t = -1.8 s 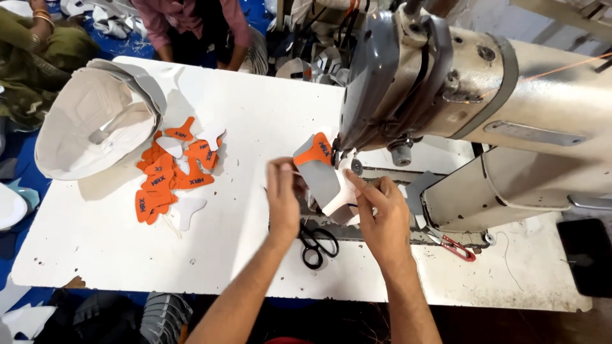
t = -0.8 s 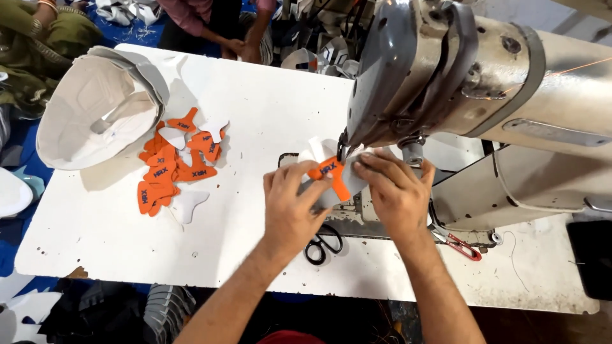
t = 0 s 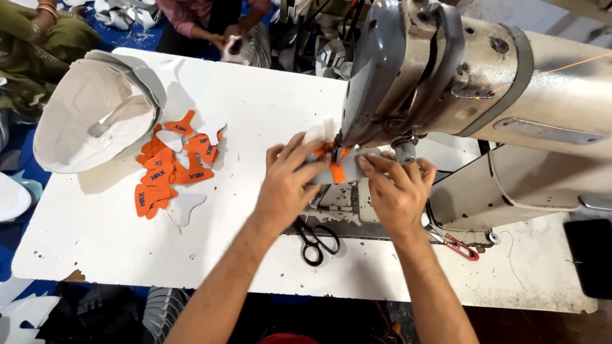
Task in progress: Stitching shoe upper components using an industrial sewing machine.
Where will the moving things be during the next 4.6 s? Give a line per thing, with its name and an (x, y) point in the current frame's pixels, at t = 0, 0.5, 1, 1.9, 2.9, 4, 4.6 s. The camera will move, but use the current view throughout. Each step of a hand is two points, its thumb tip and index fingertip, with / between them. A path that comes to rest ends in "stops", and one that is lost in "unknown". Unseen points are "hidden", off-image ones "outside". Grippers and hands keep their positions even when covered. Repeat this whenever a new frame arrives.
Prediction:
grey and white shoe upper with orange patch: (339, 162) (332, 145) (322, 140) stops
grey and white shoe upper: (94, 115) (94, 115) (94, 115) (304, 231) (287, 226) (280, 231) (283, 233)
orange HRX logo patch: (194, 173) (194, 173) (194, 173) (194, 173) (194, 173) (194, 173) (176, 183)
left hand: (320, 183)/(327, 158) (315, 165)/(326, 149) (184, 135)/(148, 114) (263, 228)/(245, 205) (318, 253)/(308, 215) (300, 238)/(295, 222) (189, 188)/(176, 191)
right hand: (372, 168)/(362, 160) (546, 206)/(588, 190) (376, 252)/(377, 233) (348, 249)/(347, 245) (344, 246)/(334, 241) (332, 246)/(334, 239) (333, 243)/(334, 239)

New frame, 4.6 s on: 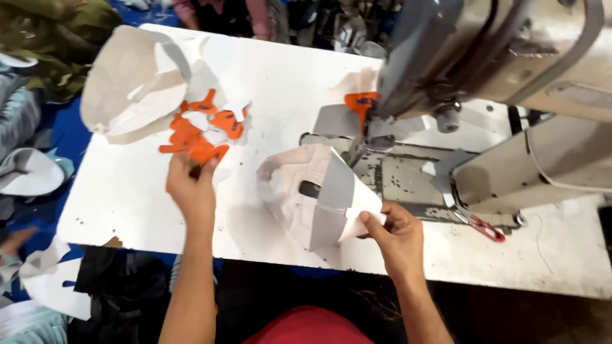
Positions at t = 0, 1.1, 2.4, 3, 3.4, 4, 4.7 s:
grey and white shoe upper: (320, 198) (321, 188) (303, 218) (388, 201) (378, 149) (382, 146) (382, 139)
orange HRX logo patch: (206, 152) (338, 204) (314, 246) (376, 211) (367, 159) (369, 151) (368, 130)
left hand: (218, 158)/(205, 160) (334, 208)/(330, 206) (312, 254)/(303, 214) (373, 216)/(370, 183) (364, 162)/(356, 123) (363, 153)/(351, 119) (363, 126)/(381, 90)
right hand: (364, 214)/(364, 210) (358, 206)/(357, 200) (330, 251)/(356, 201) (419, 237)/(388, 196) (415, 180)/(377, 145) (412, 177)/(392, 155) (397, 178)/(387, 143)

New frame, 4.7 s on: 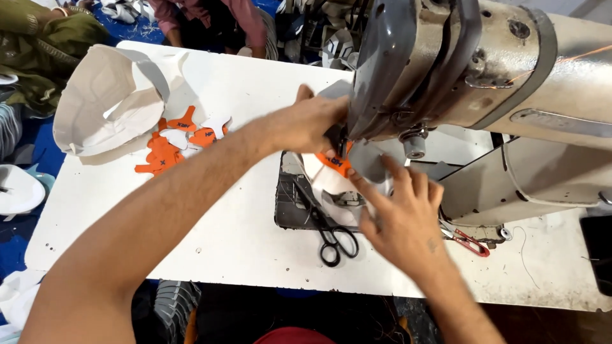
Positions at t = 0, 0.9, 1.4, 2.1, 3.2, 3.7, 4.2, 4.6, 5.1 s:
grey and white shoe upper with orange patch: (333, 93) (333, 93) (333, 93) (333, 93) (261, 154) (276, 62) hidden hidden hidden
grey and white shoe upper: (346, 172) (334, 162) (331, 164) (337, 177) (344, 175) stops
orange HRX logo patch: (336, 161) (330, 143) (324, 146) (331, 171) (335, 159) stops
black scissors: (324, 227) (324, 227) (324, 227) (324, 227) (316, 243) (309, 231) (315, 238) stops
left hand: (333, 155)/(350, 120) (321, 145)/(331, 115) (320, 151)/(310, 123) (332, 184)/(309, 167) (262, 168)/(256, 160) (271, 146)/(246, 110) (271, 228)/(277, 242) (275, 228)/(279, 239) (279, 227)/(281, 237)
right hand: (366, 209)/(353, 174) (370, 187)/(354, 164) (384, 174)/(359, 155) (366, 127)/(364, 121) (314, 273)/(321, 262) (307, 247)/(317, 229) (408, 166)/(432, 147) (410, 156)/(434, 145) (415, 159)/(440, 143)

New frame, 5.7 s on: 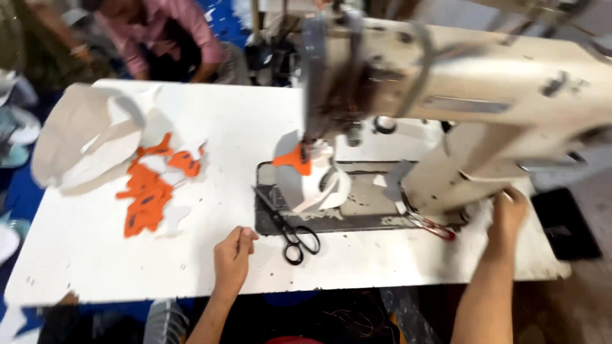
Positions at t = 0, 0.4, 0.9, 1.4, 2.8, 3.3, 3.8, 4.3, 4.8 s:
grey and white shoe upper: (311, 174) (298, 177) (295, 169) (292, 171) (294, 173) (299, 169) (304, 157) (291, 144) (276, 145)
orange HRX logo patch: (296, 160) (291, 163) (288, 153) (281, 148) (291, 173) (301, 169) (297, 159) (289, 139) (287, 138)
left hand: (248, 227)/(254, 238) (289, 165)/(292, 160) (290, 158)/(289, 150) (283, 155)/(283, 147) (297, 209)/(287, 180) (313, 201)/(300, 174) (290, 189)/(293, 161) (282, 173)/(290, 155) (233, 168)/(217, 136)
right hand: (498, 193)/(499, 186) (311, 207)/(315, 180) (310, 201)/(303, 182) (317, 187)/(307, 168) (332, 172)/(317, 162) (335, 152)/(319, 148) (338, 162)/(324, 153) (471, 162)/(481, 140) (490, 207)/(497, 201)

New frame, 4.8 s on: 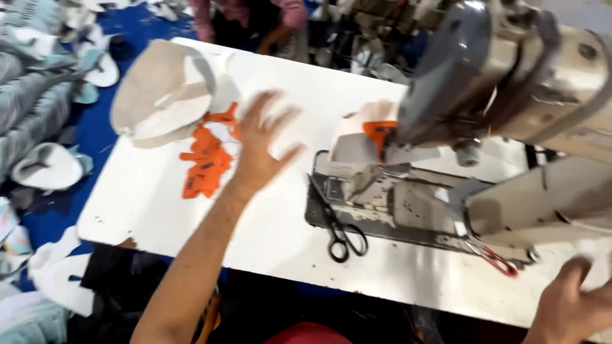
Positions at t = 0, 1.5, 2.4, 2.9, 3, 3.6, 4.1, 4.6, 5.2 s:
grey and white shoe upper: (163, 91) (350, 214) (344, 209) (342, 211) (342, 211) (333, 217) (340, 213) (341, 209) (333, 204)
orange HRX logo patch: (243, 130) (243, 130) (243, 130) (243, 130) (243, 130) (242, 133) (316, 225) (349, 227) (345, 228)
left hand: (302, 146)/(298, 109) (365, 236)/(355, 213) (359, 233)/(352, 214) (356, 235)/(350, 211) (356, 232)/(348, 213) (248, 138)/(240, 129) (311, 224)/(311, 213) (346, 227)/(343, 216) (343, 230)/(331, 213)
right hand: (582, 260)/(594, 256) (382, 260)/(380, 237) (375, 244)/(368, 229) (382, 240)/(367, 229) (378, 241)/(363, 234) (367, 236)/(366, 231) (367, 230)/(366, 225) (365, 230)/(365, 226) (356, 234)/(359, 222)

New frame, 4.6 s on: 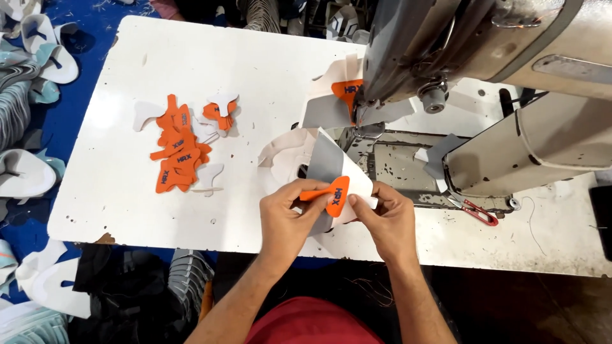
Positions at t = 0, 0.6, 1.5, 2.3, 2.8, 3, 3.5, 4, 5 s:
grey and white shoe upper: (320, 177) (313, 173) (364, 233) (362, 146) (367, 139) (366, 140) (368, 136) (364, 128) (345, 128)
orange HRX logo patch: (332, 195) (326, 197) (354, 239) (357, 136) (363, 131) (364, 132) (364, 118) (357, 107) (347, 99)
left hand: (330, 196)/(325, 186) (327, 199)/(312, 184) (359, 248)/(354, 221) (357, 150)/(344, 118) (354, 143)/(340, 105) (351, 145)/(339, 114) (352, 126)/(350, 90) (347, 106)/(377, 82) (339, 108)/(333, 82)
right hand: (351, 197)/(351, 195) (342, 203)/(345, 191) (403, 269)/(363, 236) (401, 171)/(360, 132) (397, 168)/(375, 141) (402, 165)/(378, 143) (393, 165)/(377, 137) (364, 167)/(364, 133) (398, 135)/(377, 116)

